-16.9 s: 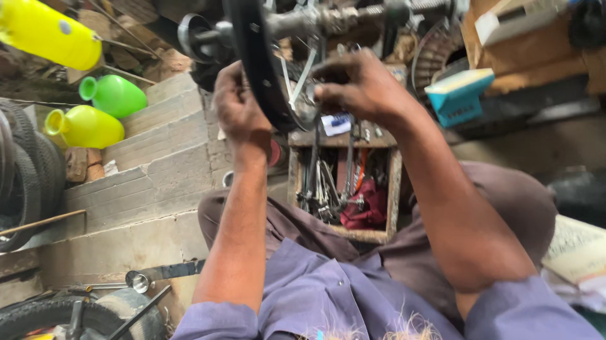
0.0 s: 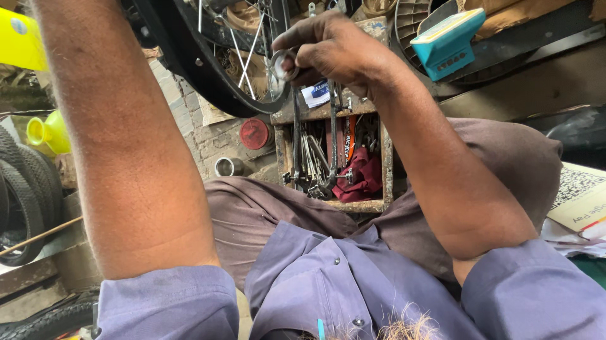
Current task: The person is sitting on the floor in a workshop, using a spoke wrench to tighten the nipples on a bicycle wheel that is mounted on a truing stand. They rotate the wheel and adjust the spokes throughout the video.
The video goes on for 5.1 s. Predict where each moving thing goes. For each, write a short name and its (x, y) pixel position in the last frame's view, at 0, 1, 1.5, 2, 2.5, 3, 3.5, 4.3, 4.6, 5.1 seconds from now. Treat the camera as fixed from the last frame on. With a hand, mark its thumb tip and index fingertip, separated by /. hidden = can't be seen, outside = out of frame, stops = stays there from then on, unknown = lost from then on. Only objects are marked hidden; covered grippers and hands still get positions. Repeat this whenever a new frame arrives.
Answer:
black-rimmed spoked bicycle wheel: (223, 42) (229, 46) (235, 50) (245, 68) (236, 54) (232, 48) (243, 49) (240, 44) (246, 43) (236, 48)
round metal spoke wrench: (283, 65) (265, 75) (269, 80) (275, 77) (272, 84) (273, 90) (275, 90) (275, 85) (278, 82) (273, 90)
left hand: outside (256, 56)/(261, 60) (255, 59)/(262, 67) (261, 60)/(265, 84) (258, 73)/(250, 62) (264, 65)/(262, 89) (274, 63)/(275, 78) (267, 64)/(269, 76) (276, 67)/(275, 78) (257, 77)/(255, 89)
right hand: (299, 60)/(276, 45) (273, 69)/(265, 51) (277, 73)/(270, 55) (278, 78)/(279, 66) (284, 89)/(279, 52) (274, 89)/(268, 65) (282, 94)/(274, 63) (279, 90)/(275, 65) (275, 73)/(276, 56) (271, 82)/(269, 64)

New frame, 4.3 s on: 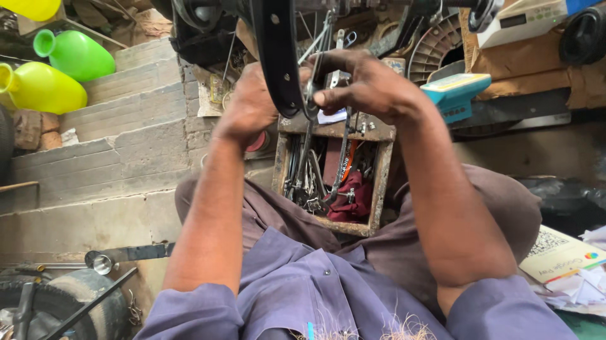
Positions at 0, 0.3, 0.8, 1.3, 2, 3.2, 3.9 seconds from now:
left hand: (307, 72)/(306, 84) (316, 77)/(312, 87) (293, 82)/(286, 92) (309, 90)/(305, 86) (310, 76)/(312, 89) (307, 69)/(298, 76) (298, 84)/(291, 79)
right hand: (311, 98)/(310, 75) (310, 82)/(311, 67) (303, 90)/(302, 73) (314, 100)/(303, 70) (313, 83)/(315, 74) (315, 91)/(309, 68) (305, 89)/(305, 74)

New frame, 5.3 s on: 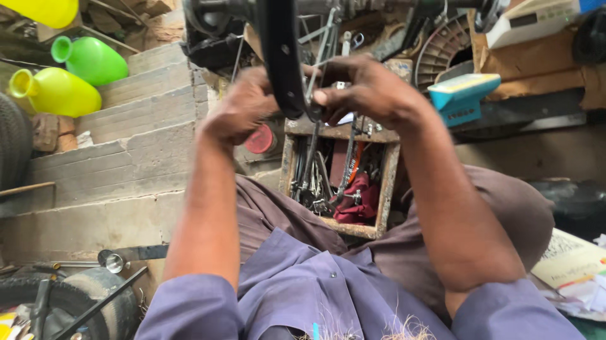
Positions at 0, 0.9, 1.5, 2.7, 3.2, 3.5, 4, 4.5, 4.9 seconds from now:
black-rimmed spoked bicycle wheel: (292, 52) (303, 55) (310, 59) (289, 47) (282, 39) (278, 40) (274, 27) stops
round metal spoke wrench: (311, 96) hidden hidden (321, 83) (315, 90) (320, 89) (310, 87) (309, 85) (303, 83)
left hand: (306, 96)/(311, 81) (313, 78)/(306, 85) (318, 77)/(314, 71) (316, 71)/(301, 93) (323, 77)/(310, 78) (325, 81)/(310, 70) (303, 80)/(302, 67) (302, 78)/(300, 66) (299, 75)/(307, 65)
right hand: (314, 98)/(311, 83) (318, 96)/(313, 69) (320, 77)/(323, 63) (332, 78)/(333, 58) (336, 78)/(334, 63) (333, 83)/(334, 65) (321, 83)/(330, 70) (319, 91)/(326, 77) (317, 93)/(316, 87)

